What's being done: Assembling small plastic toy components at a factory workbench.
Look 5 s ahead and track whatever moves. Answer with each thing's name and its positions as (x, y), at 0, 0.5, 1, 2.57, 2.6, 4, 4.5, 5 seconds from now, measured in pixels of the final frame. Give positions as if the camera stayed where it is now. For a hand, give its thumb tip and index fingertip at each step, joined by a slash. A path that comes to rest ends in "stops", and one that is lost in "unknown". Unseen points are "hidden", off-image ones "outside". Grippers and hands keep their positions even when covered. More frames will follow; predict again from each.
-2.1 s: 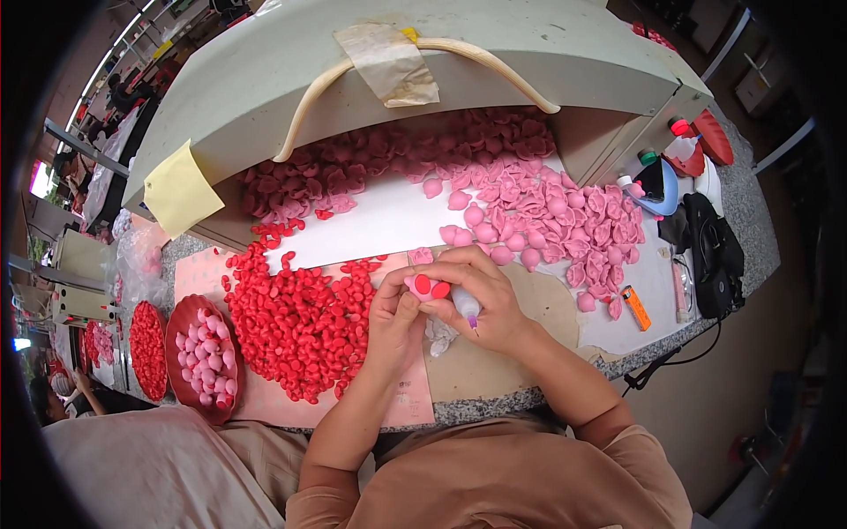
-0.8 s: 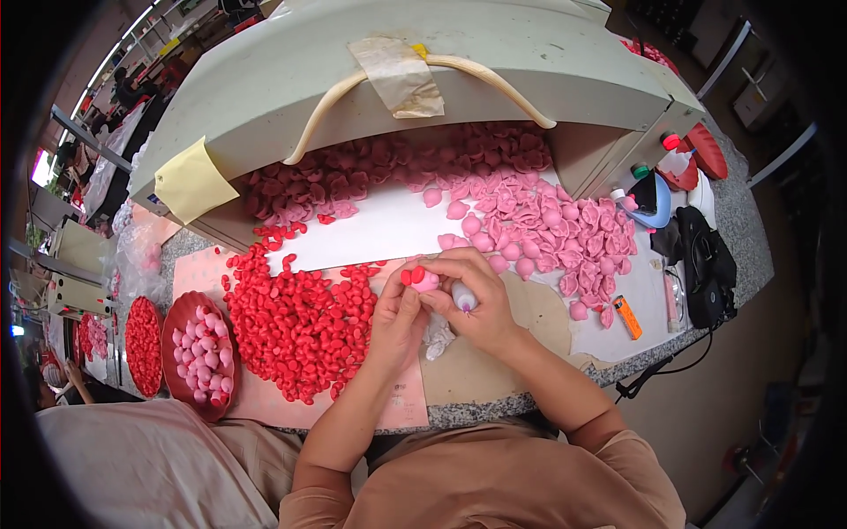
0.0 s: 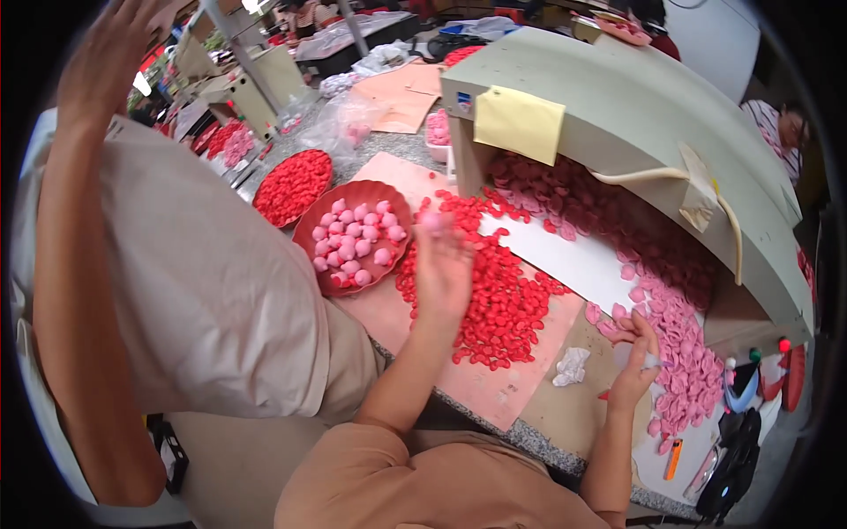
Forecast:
small white glue bottle: (648, 360) (663, 354) (648, 340) (612, 333) (613, 332) (613, 333) (608, 335) (604, 336)
pink plastic half shell: hidden hidden (605, 249) (565, 311) (566, 312) (581, 310) stops
left hand: (414, 231)/(438, 219) (578, 232)/(580, 213) (613, 257)/(608, 245) (588, 318)/(590, 312) (589, 320)/(590, 313) (580, 314)/(578, 307) (579, 306)/(579, 304) (582, 306)/(582, 305)
right hand: (640, 334)/(633, 312) (684, 344)/(668, 325) (637, 318)/(648, 315) (600, 317)/(593, 312) (601, 317)/(594, 312) (594, 320)/(588, 307) (592, 321)/(585, 309) (588, 323)/(579, 313)

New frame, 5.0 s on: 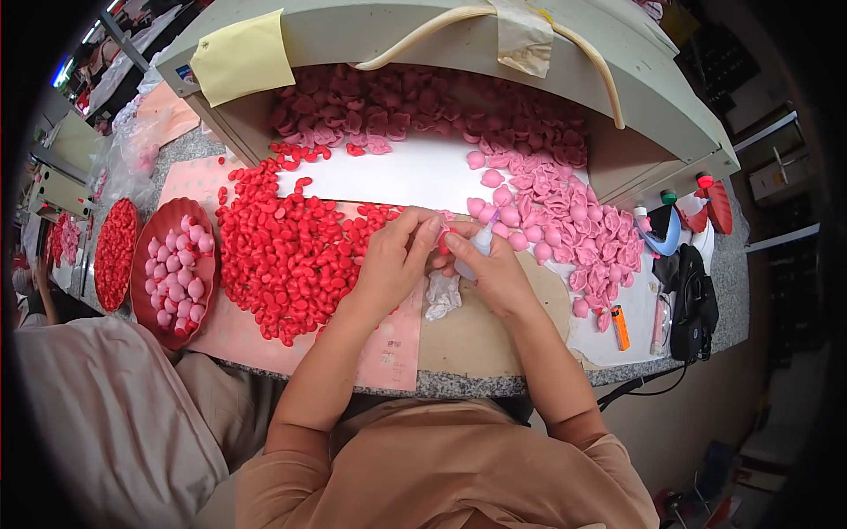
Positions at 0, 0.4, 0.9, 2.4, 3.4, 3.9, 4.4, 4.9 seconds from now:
small white glue bottle: (478, 245) (477, 247) (473, 249) (494, 248) (480, 243) (439, 225) (262, 255) (468, 211)
red plastic feet piece: (445, 241) (449, 237) (452, 236) (473, 240) (445, 223) hidden hidden hidden
pink round toy with red feet: hidden hidden hidden hidden (220, 292) (220, 292) (226, 307) (392, 203)
left hand: (434, 223)/(436, 221) (436, 224)/(445, 221) (435, 229)/(449, 230) (455, 232)/(474, 228) (434, 236)/(444, 213) (354, 226)/(347, 200) (234, 303)/(258, 275) (343, 209)/(366, 178)
right hand: (451, 238)/(438, 230) (452, 238)/(437, 234) (448, 242)/(436, 244) (466, 242)/(458, 233) (448, 237)/(442, 224) (393, 237)/(385, 206) (248, 318)/(241, 271) (399, 221)/(397, 175)

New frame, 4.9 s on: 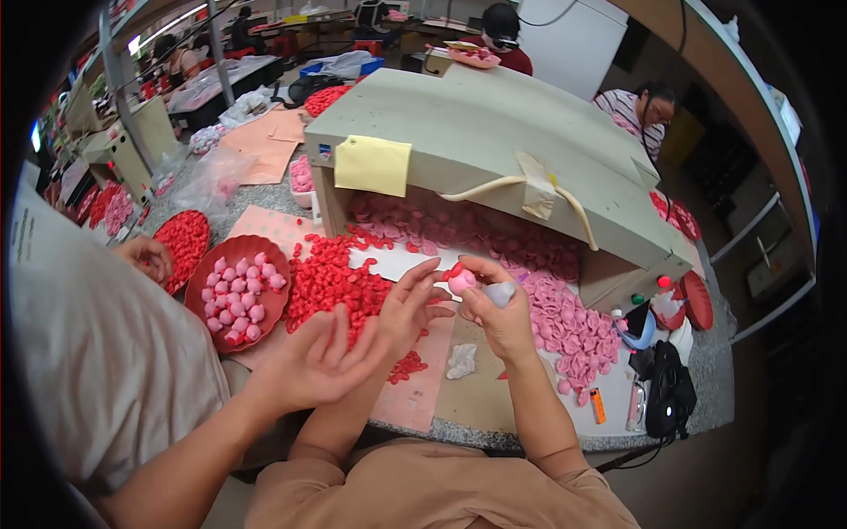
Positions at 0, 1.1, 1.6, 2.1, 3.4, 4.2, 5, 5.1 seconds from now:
small white glue bottle: (498, 294) (502, 314) (502, 315) stops
pink round toy with red feet: (461, 280) (472, 301) (472, 304) stops
left hand: (419, 282)/(432, 267) (462, 301)/(470, 288) (462, 305)/(471, 293) (465, 309)/(472, 297) (463, 311)/(471, 298) (472, 318)/(477, 293) (470, 319)/(473, 297) (471, 321)/(473, 299)
right hand: (459, 293)/(460, 268) (479, 307)/(476, 299) (478, 311)/(474, 303) stops

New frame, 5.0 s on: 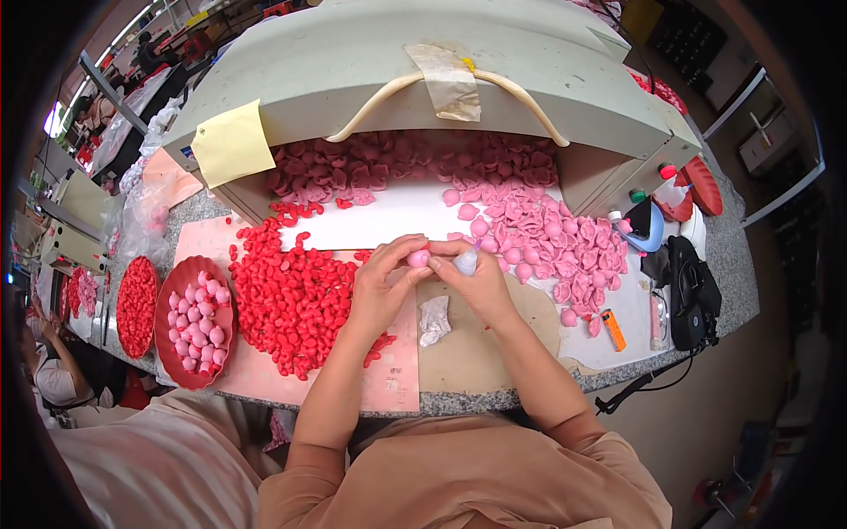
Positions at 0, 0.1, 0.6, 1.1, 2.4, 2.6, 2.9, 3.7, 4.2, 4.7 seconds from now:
small white glue bottle: (466, 262) (468, 262) (465, 265) (464, 266) (453, 270) (240, 404) stops
pink round toy with red feet: (418, 258) (422, 261) (419, 261) (419, 261) (376, 234) (368, 266) (401, 344) (416, 369) (419, 372) (409, 350)
left hand: (426, 272)/(422, 244) (427, 274)/(422, 246) (425, 275)/(419, 246) (424, 275)/(422, 249) (386, 245)/(377, 223) (373, 278)/(369, 258) (408, 358)/(390, 331) (419, 376)/(406, 355) (429, 377)/(413, 356) (421, 358)/(403, 335)
right hand: (436, 260)/(430, 249) (438, 262)/(432, 251) (434, 268)/(430, 251) (434, 269)/(431, 252) (413, 274)/(413, 257) (399, 272)/(393, 241) (568, 291)/(538, 243) (791, 307)/(785, 287) (761, 477)/(766, 449) outside

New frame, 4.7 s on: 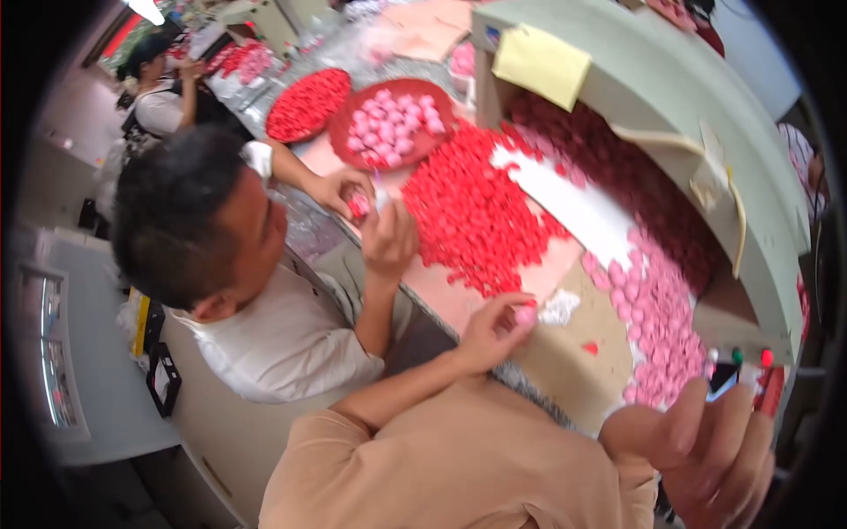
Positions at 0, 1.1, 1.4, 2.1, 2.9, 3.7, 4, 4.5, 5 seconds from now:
pink round toy with red feet: (525, 313) (631, 247) (632, 233) (653, 260) stops
left hand: (529, 327)/(531, 300) (628, 237)/(639, 237) (627, 219)/(641, 224) (654, 255)/(662, 255) stops
right hand: (705, 515)/outside (525, 320)/(506, 326) (577, 300)/(556, 297) (572, 301)/(542, 296) (565, 303)/(537, 297) stops

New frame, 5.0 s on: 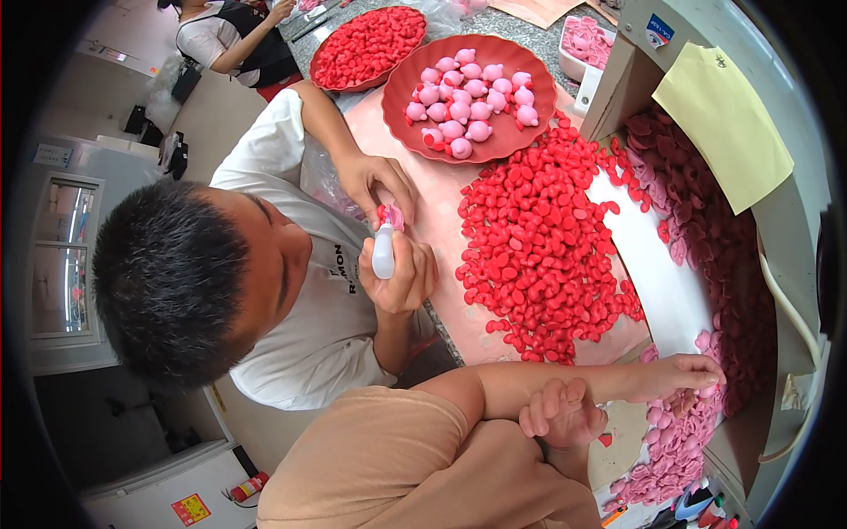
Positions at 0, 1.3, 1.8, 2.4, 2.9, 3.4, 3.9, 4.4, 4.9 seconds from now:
pink round toy with red feet: (707, 389) (705, 372) (668, 394) (628, 403) (632, 412) stops
left hand: (714, 377)/(718, 385) (708, 369)/(719, 365) (666, 396)/(685, 385) (620, 412)/(650, 397) (627, 424)/(649, 413) (627, 421)/(649, 409) stops
right hand: (599, 412)/(573, 400) (602, 437)/(577, 418) (581, 457)/(569, 431) (598, 450)/(586, 429) (600, 449)/(595, 430) (598, 449)/(593, 440) stops

